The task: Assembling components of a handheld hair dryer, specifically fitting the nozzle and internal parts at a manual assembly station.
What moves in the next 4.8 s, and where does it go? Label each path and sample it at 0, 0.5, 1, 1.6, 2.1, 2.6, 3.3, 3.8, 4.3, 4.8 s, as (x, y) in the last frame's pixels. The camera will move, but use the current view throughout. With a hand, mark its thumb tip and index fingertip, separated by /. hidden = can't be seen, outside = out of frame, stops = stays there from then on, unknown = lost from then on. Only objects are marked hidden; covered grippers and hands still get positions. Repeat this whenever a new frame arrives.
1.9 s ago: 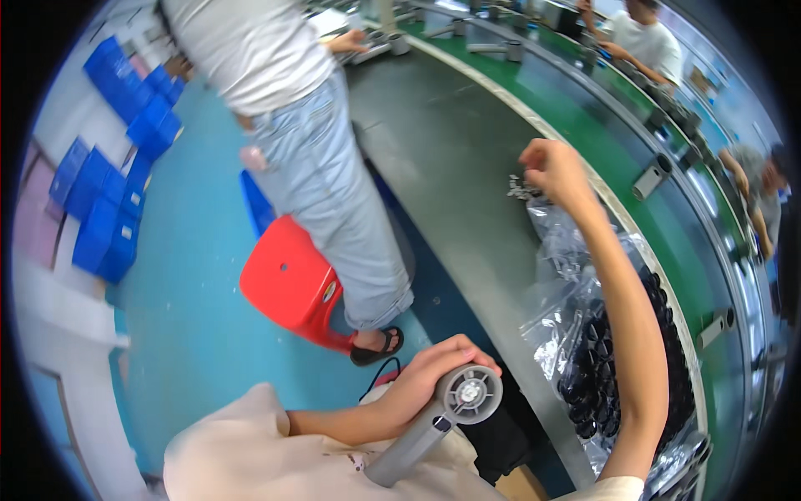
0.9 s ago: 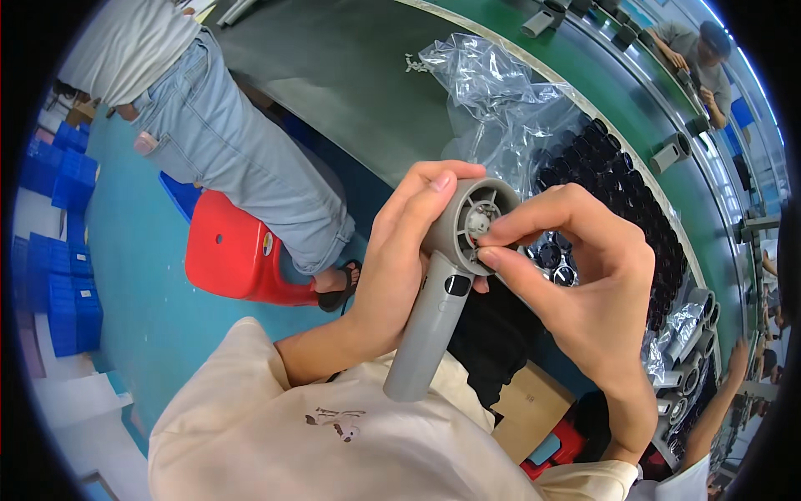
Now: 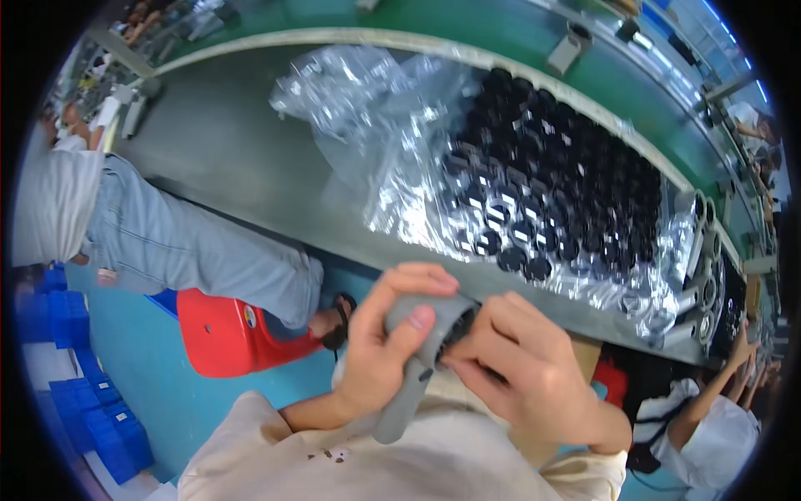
gray handheld dryer body: (423, 351) (416, 265) (421, 246) (444, 267) (473, 276) (480, 276) (468, 282) (473, 275) (471, 266) (461, 275)
round black cap: hidden (506, 238) (505, 249) (540, 251) (551, 265) (555, 269) (526, 272) (516, 269) (502, 258) (481, 256)
left hand: (426, 311)/(442, 289) (398, 206)/(430, 189) (408, 194)/(431, 182) (422, 204)/(455, 198) (454, 205)/(484, 208) (463, 201)/(487, 202) (432, 213)/(464, 202) (439, 219)/(466, 204) (440, 237)/(463, 208) (432, 222)/(455, 213)
right hand: (457, 367)/(465, 359) (485, 265)/(482, 244) (487, 269)/(495, 251) (537, 271)/(547, 228) (547, 290)/(561, 238) (548, 298)/(568, 243) (519, 307)/(542, 243) (504, 309)/(527, 245) (493, 293)/(514, 235) (465, 292)/(487, 236)

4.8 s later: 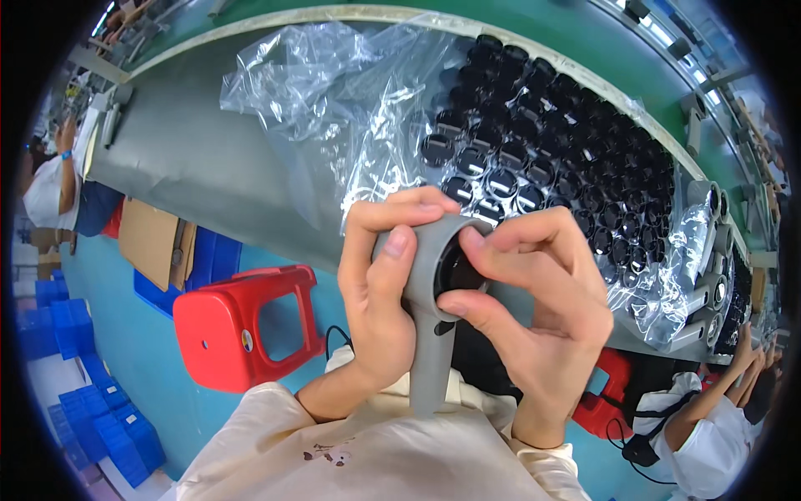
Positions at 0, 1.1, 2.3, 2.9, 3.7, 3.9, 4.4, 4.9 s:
gray handheld dryer body: (436, 294) (472, 216) (429, 396) (641, 315) (500, 235) (493, 230) (543, 279) (528, 237)
round black cap: (461, 269) (471, 260) hidden (655, 344) (545, 266) (523, 282) (519, 325) (509, 258)
left hand: (395, 229)/(426, 212) (514, 282)/(469, 166) (431, 426)/(458, 414) (538, 449)/(561, 380) (595, 269)/(561, 164) (603, 303)/(542, 145) (599, 394)/(625, 260) (600, 303)/(582, 216)
right hand: (442, 313)/(469, 244) (477, 308)/(550, 185) (414, 413)/(442, 368) (708, 364)/(704, 254) (603, 263)/(604, 195) (607, 343)/(617, 197) (619, 395)/(633, 226) (614, 331)/(624, 214)

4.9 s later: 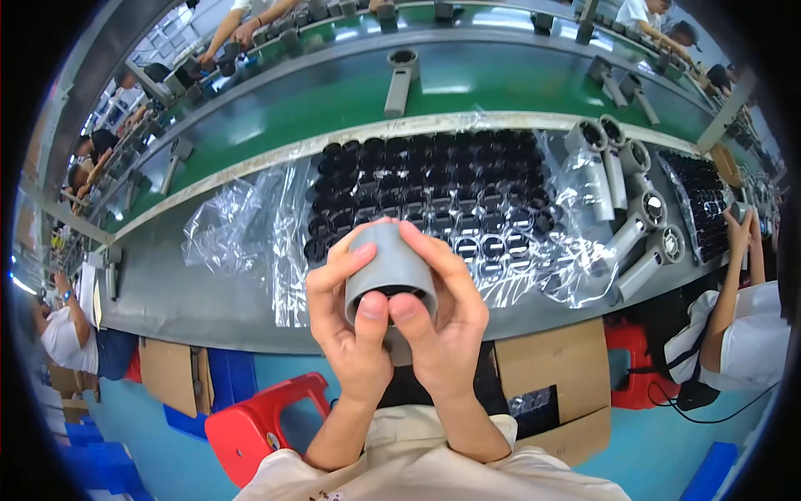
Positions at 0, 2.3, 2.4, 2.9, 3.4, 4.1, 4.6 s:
gray handheld dryer body: (390, 273) (368, 68) stops
gray handheld dryer body: (607, 80) (497, 35) (421, 75) (220, 333) (212, 340) (215, 312) (218, 317)
round black cap: (389, 294) (370, 50) stops
small gray plastic clip: hidden hidden hidden hidden (215, 239) (180, 297) (193, 308)
left hand: (371, 297)/(360, 246) (203, 242)/(236, 214) (227, 226)/(266, 190) (190, 334)/(193, 294) (185, 339)/(194, 303) (181, 306)/(193, 268) (180, 309)/(194, 281)
right hand: (387, 310)/(409, 222) (554, 67)/(569, 78) (472, 130)/(495, 126) (191, 218)/(193, 208) (213, 228)/(212, 225) (189, 273)/(166, 275) (193, 292)/(192, 284)

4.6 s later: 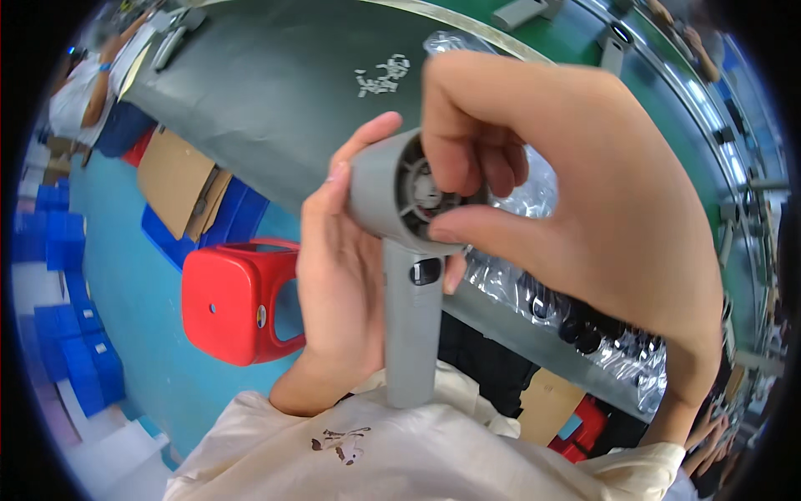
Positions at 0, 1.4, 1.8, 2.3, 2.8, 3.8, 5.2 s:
gray handheld dryer body: (413, 238) (448, 204) (461, 232) (529, 242) (534, 257) (575, 285) (573, 272)
round black cap: hidden (578, 231) (721, 458) (626, 264) (622, 284) (649, 315) (620, 274)
left hand: (324, 169)/(394, 144) (411, 134)/(452, 117) (417, 142)/(478, 125) (493, 154)/(543, 145) (502, 163)/(549, 151) (544, 189)/(580, 162) (540, 200)/(572, 163)
right hand: (456, 202)/(454, 181) (558, 255)/(572, 235) (680, 461)/(717, 458) (618, 266)/(640, 239) (613, 309)/(641, 260) (645, 346)/(675, 281) (595, 316)/(639, 260)

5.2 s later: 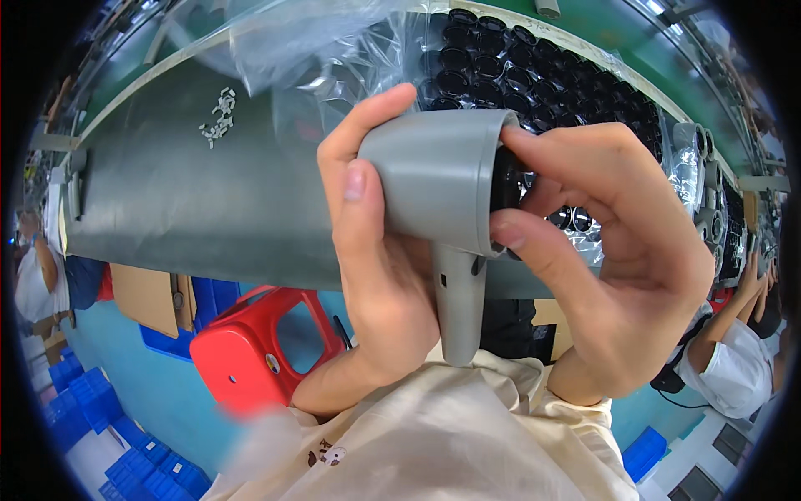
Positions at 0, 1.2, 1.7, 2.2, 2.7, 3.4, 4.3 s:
gray handheld dryer body: (444, 207) (404, 135) (416, 142) (564, 182) (568, 147) (438, 127) (549, 155)
round black cap: (506, 179) (345, 151) (328, 158) (550, 212) (567, 190) (396, 172) (415, 152)
left hand: (333, 162)/(385, 86) (418, 115)/(417, 73) (451, 132)/(427, 70) (600, 261)/(551, 76) (559, 237)/(599, 149) (550, 154)/(477, 65) (640, 215)/(589, 96)
right hand: (504, 244)/(518, 149) (461, 161)/(483, 79) (484, 184)/(519, 80) (652, 221)/(661, 115) (645, 195)/(641, 123) (555, 189)/(578, 95) (647, 247)/(651, 126)

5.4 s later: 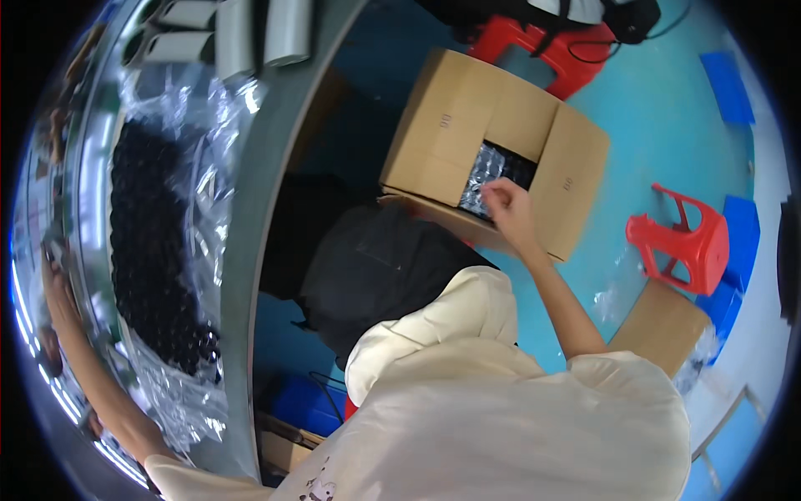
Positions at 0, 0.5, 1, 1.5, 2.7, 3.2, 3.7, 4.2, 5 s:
gray handheld dryer body: (55, 248) (104, 257) (106, 258) (106, 258) hidden hidden hidden hidden hidden
gray handheld dryer body: (289, 28) (289, 28) outside (206, 275) (188, 356) (176, 371) (174, 373) (169, 378) (196, 352)
round black cap: hidden hidden hidden hidden (138, 371) (145, 367) (145, 366) (146, 368) (164, 355)
left hand: (42, 272)/(49, 264) (81, 246)/(92, 256) (63, 295)/(64, 288) (133, 406)/(135, 332) (146, 376)/(142, 337) (145, 397)/(139, 345) (141, 396)/(139, 344) (140, 399)/(139, 350) (152, 366)/(146, 331)
right hand: (472, 191)/(470, 192) (365, 29)/(369, 21) (262, 17)/outside (219, 364)/(177, 258) (146, 400)/(111, 330) (172, 385)/(121, 360) (178, 382)/(125, 363) (178, 386)/(131, 363) (153, 390)/(113, 352)

